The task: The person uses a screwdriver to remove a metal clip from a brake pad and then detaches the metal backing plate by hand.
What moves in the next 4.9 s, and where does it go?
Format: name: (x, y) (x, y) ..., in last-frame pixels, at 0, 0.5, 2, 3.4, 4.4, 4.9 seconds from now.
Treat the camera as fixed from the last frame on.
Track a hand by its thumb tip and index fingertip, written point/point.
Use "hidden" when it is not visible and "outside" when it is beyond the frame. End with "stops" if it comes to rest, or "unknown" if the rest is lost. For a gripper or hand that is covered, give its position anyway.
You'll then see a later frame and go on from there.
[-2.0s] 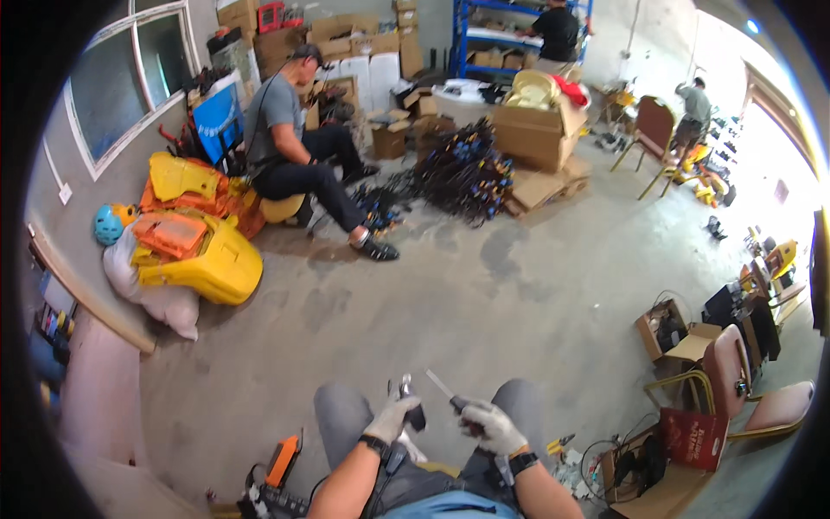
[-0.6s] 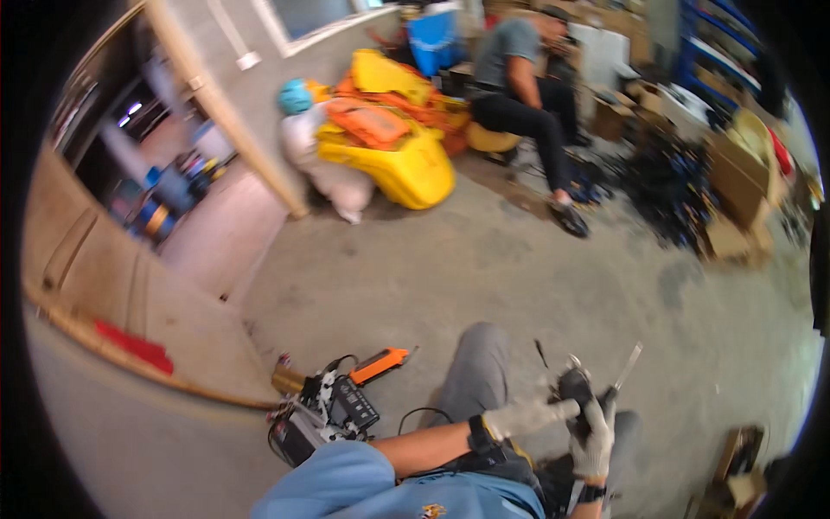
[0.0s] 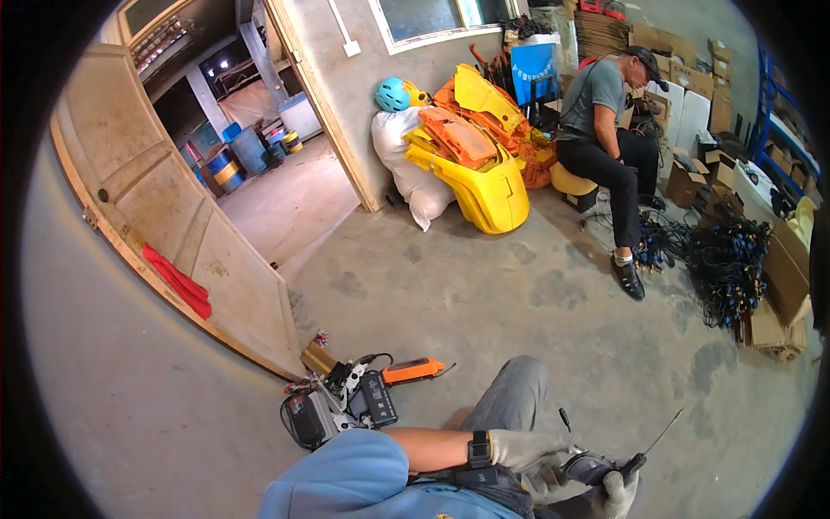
black oval pad with metal bracket and wire: (586, 468) (566, 484) (553, 491) (566, 420) stops
screwdriver with black and red handle: (639, 459) (622, 465) (605, 473) (578, 480) stops
left hand: (574, 440)/(577, 468) (572, 469)/(563, 500) (556, 493)/(554, 502) (564, 408)/(574, 423) (568, 409)/(573, 429) (569, 411)/(569, 430)
right hand: (614, 471)/(620, 463) (594, 480)/(606, 466) (585, 480)/(592, 468) (573, 502)/(583, 486) stops

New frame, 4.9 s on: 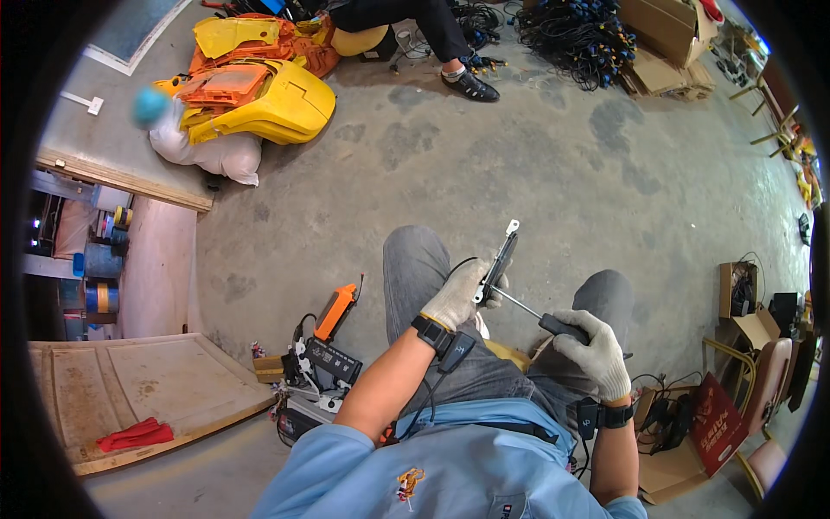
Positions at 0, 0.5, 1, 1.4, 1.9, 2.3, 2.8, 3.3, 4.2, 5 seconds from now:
black oval pad with metal bracket and wire: (499, 263) (496, 263) (497, 264) (496, 262) (496, 263) (496, 263) (490, 262) (493, 261) (479, 261) (479, 262)
screwdriver with black and red handle: (543, 319) (543, 319) (548, 310) (546, 308) (547, 306) (547, 305) (540, 308) (543, 308) (530, 303) (528, 303)
left hand: (488, 253)/(505, 269) (488, 250)/(500, 274) (490, 251)/(499, 279) (488, 251)/(499, 280) (488, 249)/(498, 277) (486, 250)/(497, 281) (485, 252)/(497, 271) (488, 250)/(499, 270) (467, 245)/(481, 265) (466, 246)/(478, 271)
right hand: (561, 342)/(558, 318) (563, 347)/(566, 319) (580, 326)/(585, 303) (578, 323)/(583, 306) (580, 318)/(588, 297) (583, 314)/(591, 292) (572, 321)/(576, 305) (573, 321)/(583, 302) (551, 322)/(564, 300) (553, 317)/(561, 305)

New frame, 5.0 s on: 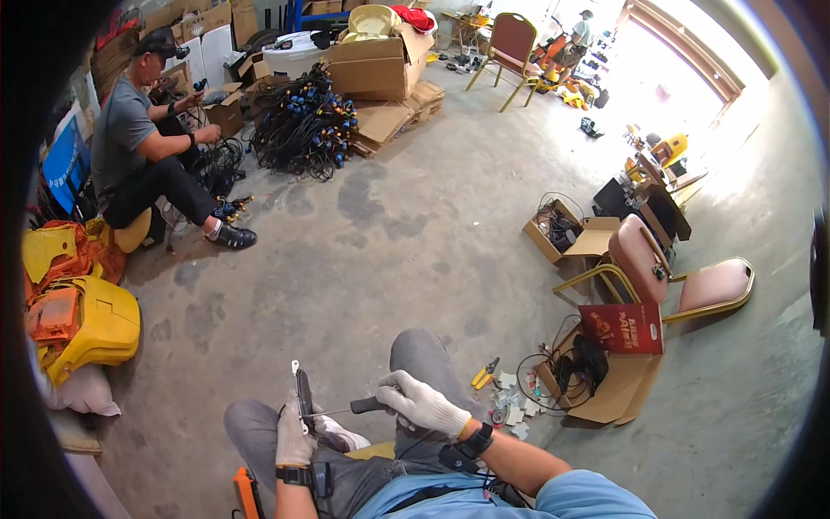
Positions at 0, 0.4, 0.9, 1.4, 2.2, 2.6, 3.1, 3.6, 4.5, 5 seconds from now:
black oval pad with metal bracket and wire: (303, 397) (305, 398) (305, 399) (308, 398) (315, 393) (319, 395) (351, 422) (339, 376) (296, 391) (299, 402)
screwdriver with black and red handle: (355, 406) (358, 407) (359, 409) (358, 406) (363, 404) (384, 359) (372, 382) (376, 369) (387, 339) (405, 381)
left hand: (286, 392)/(308, 404) (290, 392)/(312, 407) (288, 392)/(310, 403) (292, 390)/(312, 402) (301, 386)/(324, 404) (303, 389)/(327, 397) (351, 420)/(362, 425) (331, 400)/(323, 373) (301, 386)/(306, 374) (303, 393)/(308, 386)
right hand: (381, 403)/(385, 387) (382, 399)/(386, 386) (385, 406)/(383, 392) (387, 410)/(378, 394) (391, 399)/(385, 390) (403, 379)/(392, 369) (373, 409)/(362, 382) (362, 385)/(364, 385) (390, 342)/(387, 348) (395, 379)/(404, 386)

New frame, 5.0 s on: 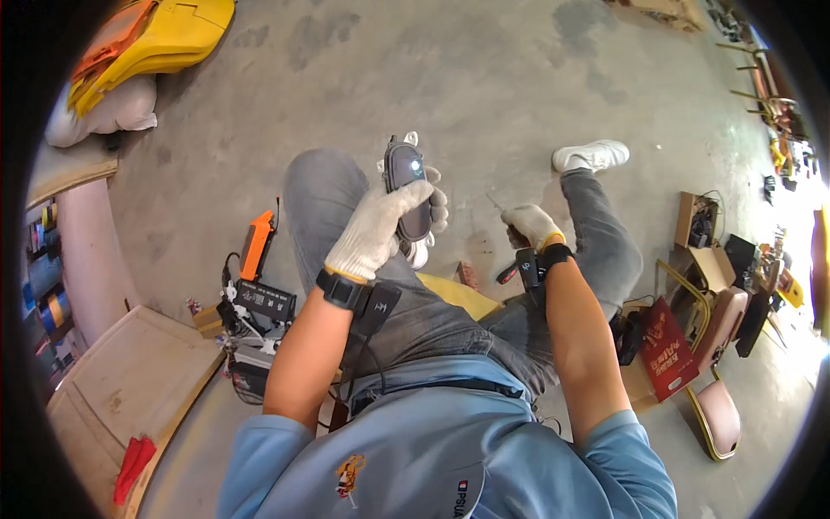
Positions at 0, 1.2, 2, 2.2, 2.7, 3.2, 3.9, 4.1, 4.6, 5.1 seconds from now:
black oval pad with metal bracket and wire: (409, 189) (416, 190) (417, 182) (421, 185) (421, 184) (425, 188) (416, 194) (426, 195) (424, 190) (428, 186)
screwdriver with black and red handle: (510, 223) (510, 256) (514, 258) (510, 262) (510, 264) (511, 265) (499, 261) (502, 263) (506, 254) (511, 246)
left hand: (425, 184)/(432, 176) (446, 200)/(447, 191) (441, 193)/(445, 177) (446, 196)/(450, 181) (446, 196)/(450, 181) (447, 206)/(455, 186) (443, 215)/(444, 198) (448, 214)/(449, 197) (447, 207)/(448, 193) (451, 202)/(452, 188)
right hand: (502, 214)/(504, 226) (510, 260)/(512, 263) (527, 272)/(513, 261) (524, 275)/(510, 266) (522, 277)/(509, 268) (524, 278)/(510, 266) (509, 278)/(500, 260) (507, 286)/(506, 262) (512, 278)/(510, 247) (526, 273)/(528, 241)

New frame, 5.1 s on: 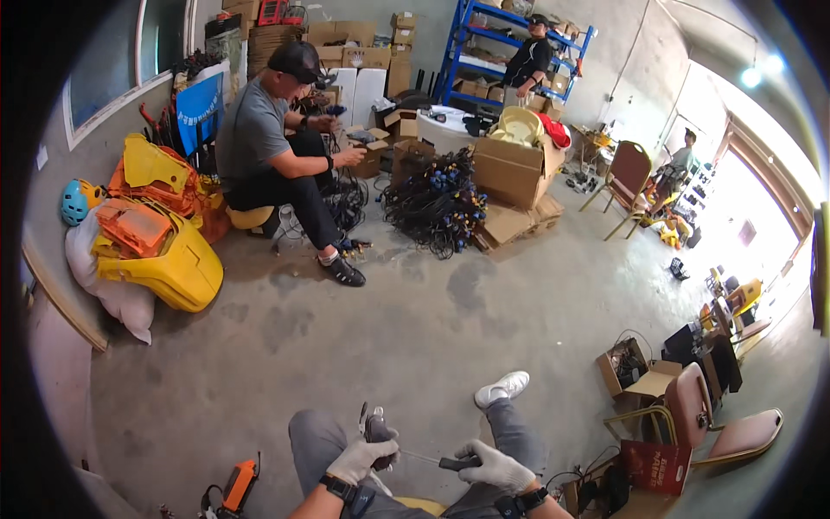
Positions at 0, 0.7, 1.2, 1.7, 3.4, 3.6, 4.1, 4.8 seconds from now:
black oval pad with metal bracket and wire: (377, 437) (379, 432) (386, 430) (389, 432) (388, 437) (396, 438) (390, 436) (376, 441)
screwdriver with black and red handle: (444, 462) (460, 438) (442, 435) (440, 437) (431, 426) (442, 434) (449, 434) (426, 432)
left hand: (395, 445)/(395, 437) (394, 438)/(394, 426) (399, 448)/(399, 438) (397, 451)/(395, 437) (397, 451)/(395, 456) (406, 454)/(405, 441) (398, 454)/(389, 420) (386, 462)/(375, 457)
right hand: (459, 474)/(457, 456) (484, 451)/(483, 437) (469, 448)/(470, 432) (464, 451)/(466, 434) (453, 434)/(473, 414) (464, 439)/(482, 425) (463, 444)/(476, 429) (452, 436)/(455, 427)

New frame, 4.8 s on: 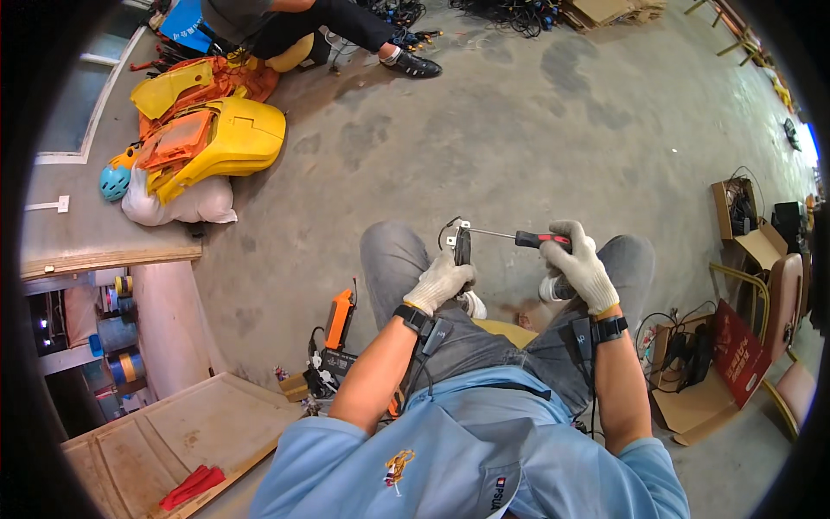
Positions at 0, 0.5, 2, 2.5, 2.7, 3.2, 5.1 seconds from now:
screwdriver with black and red handle: (519, 237) (524, 236) (528, 236) (527, 239) (528, 239) (523, 240) (543, 211)
left hand: (473, 275)/(463, 268) (474, 274)/(466, 270) (476, 273)/(468, 273) (473, 276)/(465, 275) (475, 276)/(464, 274) (471, 274)/(460, 273) (473, 249)/(477, 234)

